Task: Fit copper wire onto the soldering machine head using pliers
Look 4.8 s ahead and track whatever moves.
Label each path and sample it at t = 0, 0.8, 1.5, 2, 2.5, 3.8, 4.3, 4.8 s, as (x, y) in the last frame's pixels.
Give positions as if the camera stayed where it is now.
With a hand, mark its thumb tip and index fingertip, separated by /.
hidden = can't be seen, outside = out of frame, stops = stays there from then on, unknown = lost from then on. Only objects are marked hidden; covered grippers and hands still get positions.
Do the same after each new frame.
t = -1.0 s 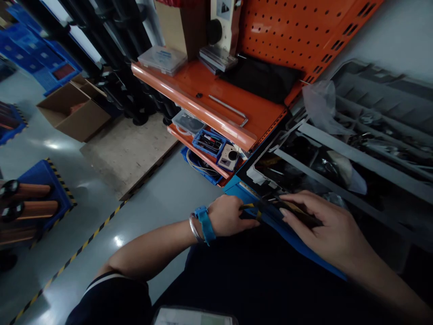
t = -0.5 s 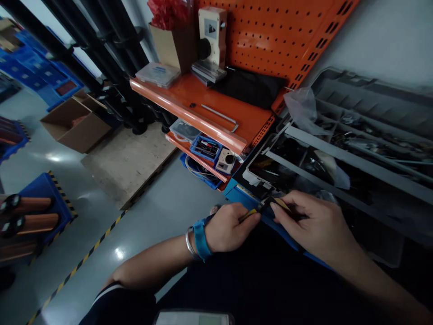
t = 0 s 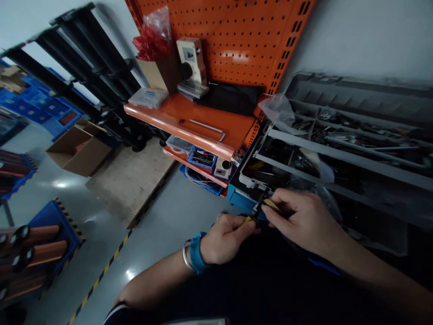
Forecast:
yellow-handled cutting pliers: (251, 216) (251, 218) (254, 218) (241, 203) (238, 206) (255, 215) (257, 219) (258, 217)
dark pliers with yellow-black handles: (272, 205) (272, 201) (271, 203) (282, 191) (271, 191) (266, 192) (273, 196) (279, 186)
left hand: (256, 221)/(257, 239) (259, 224)/(256, 244) (259, 224)/(258, 243) (236, 207)/(245, 219) (230, 207)/(222, 221) (249, 206)/(231, 219) (245, 214)/(233, 223) (245, 215)/(234, 225)
right hand: (266, 203)/(277, 214) (263, 202)/(277, 212) (263, 203)/(276, 213) (271, 195)/(279, 200) (261, 196)/(267, 199) (255, 197)/(258, 197) (259, 200)/(263, 204) (267, 188)/(269, 188)

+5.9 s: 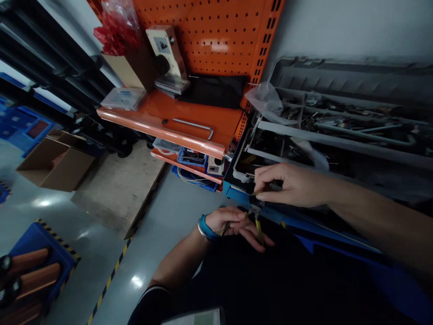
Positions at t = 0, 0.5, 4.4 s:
yellow-handled cutting pliers: (256, 216) (250, 216) (10, 196)
dark pliers with yellow-black handles: (269, 188) (264, 176) hidden
left hand: (243, 214)/(232, 226) (238, 215)/(227, 226) outside
right hand: (256, 196)/(262, 200) (259, 180)/(262, 183) (5, 197)/(12, 196)

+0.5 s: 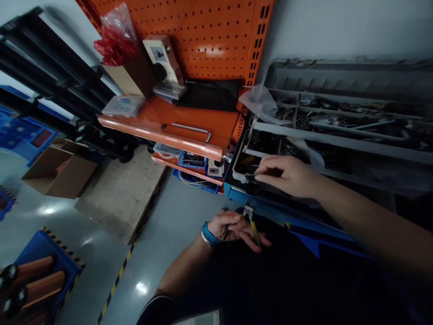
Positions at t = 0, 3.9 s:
yellow-handled cutting pliers: (250, 217) (15, 205)
left hand: (238, 216)/(228, 227) outside
right hand: (258, 180)/(261, 183) (11, 206)/(17, 204)

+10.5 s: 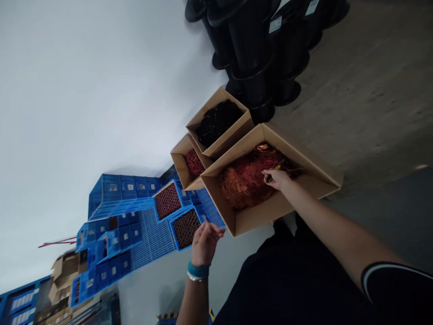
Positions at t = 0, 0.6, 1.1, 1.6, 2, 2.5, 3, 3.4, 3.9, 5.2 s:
yellow-handled cutting pliers: hidden (275, 169) (273, 187) (282, 195) (272, 200) (274, 200) (273, 199) (270, 195) (288, 205) hidden
short piece of copper wire: hidden hidden (263, 202) (262, 192) (261, 195) (262, 193) (262, 193) (261, 193) hidden hidden
left hand: (211, 224)/(213, 231) (190, 248)/(185, 257) (267, 205)/(267, 205) (253, 192)/(258, 194) (258, 194)/(261, 198) stops

